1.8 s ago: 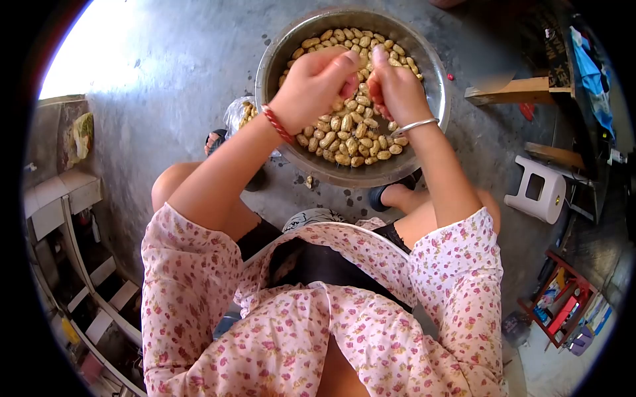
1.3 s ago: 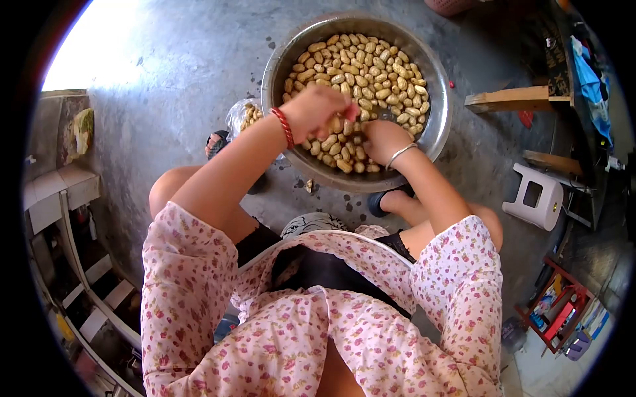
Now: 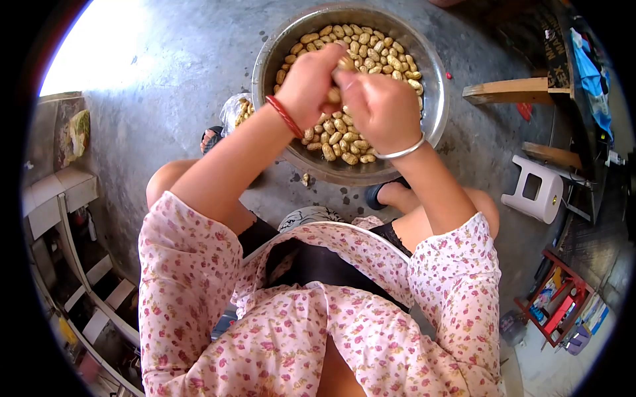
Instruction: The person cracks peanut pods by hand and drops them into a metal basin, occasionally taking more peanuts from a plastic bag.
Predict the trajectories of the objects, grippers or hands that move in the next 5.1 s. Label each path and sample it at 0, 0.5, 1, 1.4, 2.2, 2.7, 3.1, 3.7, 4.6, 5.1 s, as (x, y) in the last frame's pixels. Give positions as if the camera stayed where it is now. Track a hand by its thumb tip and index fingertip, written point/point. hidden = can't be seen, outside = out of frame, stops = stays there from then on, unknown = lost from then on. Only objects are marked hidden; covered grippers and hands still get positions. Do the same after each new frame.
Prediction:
handful of peanut pods: (334, 94) (309, 82) (323, 119) (332, 120) (311, 98) (294, 80) (309, 108) (318, 132) (330, 101) (338, 80)
left hand: (346, 46)/(346, 72) (324, 49)/(337, 62) (332, 89)/(336, 100) (339, 84)/(347, 114) (354, 89)/(341, 98) (304, 32)/(317, 64) (318, 84)/(327, 89) (333, 87)/(342, 112) (357, 66)/(348, 80) (363, 78)/(356, 71)
right hand: (339, 82)/(356, 99) (362, 125)/(363, 117) (351, 99)/(343, 99) (348, 90)/(341, 84) (350, 82)/(347, 118) (343, 119)/(346, 114) (362, 120)/(361, 112) (333, 91)/(346, 112) (369, 46)/(348, 91) (374, 53)/(367, 68)

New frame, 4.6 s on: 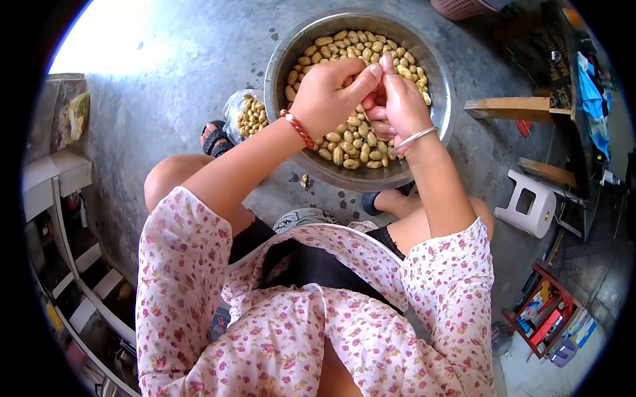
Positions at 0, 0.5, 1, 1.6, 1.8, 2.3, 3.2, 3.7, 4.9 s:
handful of peanut pods: (346, 106) (356, 87) (347, 93) (328, 63) (259, 62) (247, 137) hidden hidden hidden
peanut pod: hidden (385, 85) (378, 76) (369, 65) (288, 49) hidden hidden hidden hidden
left hand: (376, 75)/(365, 87) (383, 87)/(374, 79) (378, 90)/(372, 91) (356, 59)/(358, 67) (279, 52)/(276, 48) (239, 123)/(243, 126) (279, 121)/(273, 122) (281, 128)/(276, 120) (351, 104)/(351, 101)
right hand: (390, 56)/(365, 99) (395, 64)/(385, 77) (384, 64)/(374, 91) (367, 75)/(386, 93) (377, 93)/(392, 107) (371, 92)/(382, 101) (373, 95)/(380, 99) (370, 102)/(382, 108) (377, 85)/(368, 105)

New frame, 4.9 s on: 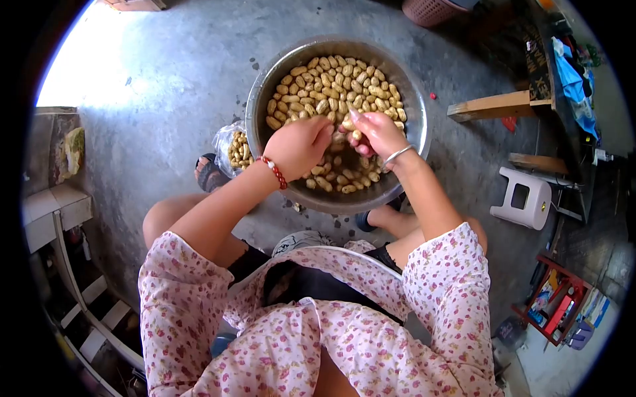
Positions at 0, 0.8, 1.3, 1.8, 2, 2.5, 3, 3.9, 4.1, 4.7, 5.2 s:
handful of peanut pods: hidden hidden hidden hidden hidden (325, 98) (299, 131) hidden hidden hidden hidden
left hand: (326, 133)/(327, 130) (333, 94)/(329, 109) (335, 103)/(329, 131) (337, 117)/(331, 140) (342, 117)/(325, 137) (316, 91)/(323, 99) (296, 117)/(302, 117) (337, 111)/(335, 120) (329, 106)/(330, 121) (337, 103)/(342, 102) (339, 103)/(329, 123)
right hand: (350, 111)/(344, 131) (337, 92)/(338, 114) (338, 98)/(341, 122) (327, 108)/(345, 124) (342, 100)/(340, 128) (354, 83)/(351, 124) (348, 157)/(343, 148) (342, 89)/(337, 114) (338, 92)/(329, 109) (348, 95)/(324, 89) (342, 91)/(340, 113)

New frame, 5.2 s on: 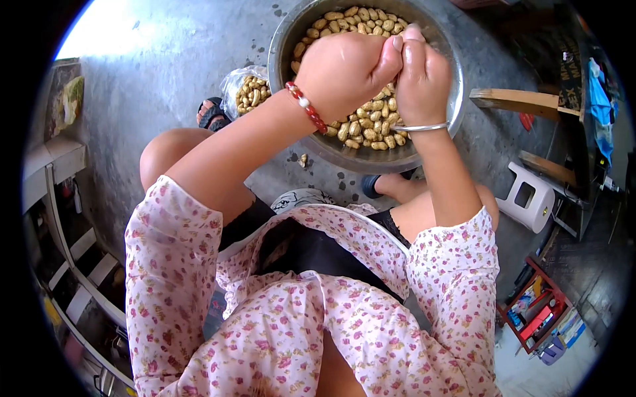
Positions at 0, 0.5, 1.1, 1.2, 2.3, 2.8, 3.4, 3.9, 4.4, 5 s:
handful of peanut pods: hidden hidden (361, 53) (352, 54) (373, 79) hidden hidden (342, 36) (360, 72) hidden
peanut pod: hidden hidden hidden hidden hidden hidden hidden (391, 96) (408, 98) hidden
left hand: (397, 46)/(377, 67) (390, 42)/(369, 65) (358, 24)/(359, 56) (354, 20)/(359, 51) (371, 64)/(362, 84) (389, 54)/(379, 70) (366, 44)/(361, 68) (342, 7)/(358, 34) (389, 86)/(391, 61) (395, 59)/(364, 65)
right hand: (399, 35)/(389, 60) (390, 39)/(383, 70) (377, 77)/(392, 90) (354, 120)/(368, 112) (383, 57)/(382, 74) (391, 42)/(382, 75) (376, 52)/(376, 86) (394, 70)/(371, 65) (417, 49)/(383, 78) (378, 53)/(375, 83)

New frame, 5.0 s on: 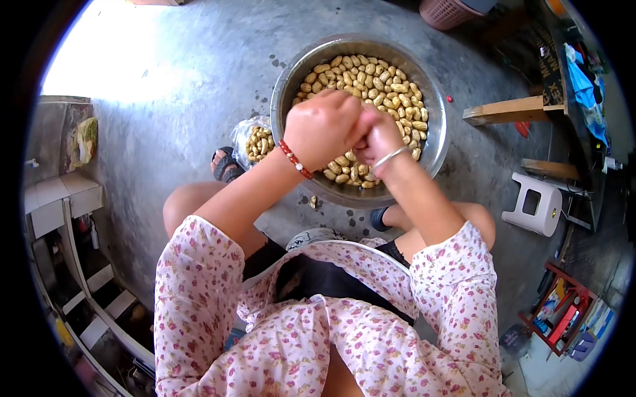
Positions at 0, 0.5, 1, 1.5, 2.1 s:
handful of peanut pods: hidden hidden hidden (342, 119) (353, 142)
left hand: (369, 108)/(346, 116) (348, 135)/(340, 136) (356, 110)/(358, 120) (360, 99)/(353, 114) (370, 120)/(364, 135)
right hand: (358, 102)/(359, 129) (370, 130)/(381, 134) (372, 124)/(381, 119) (395, 93)/(377, 99) (373, 104)/(369, 129)

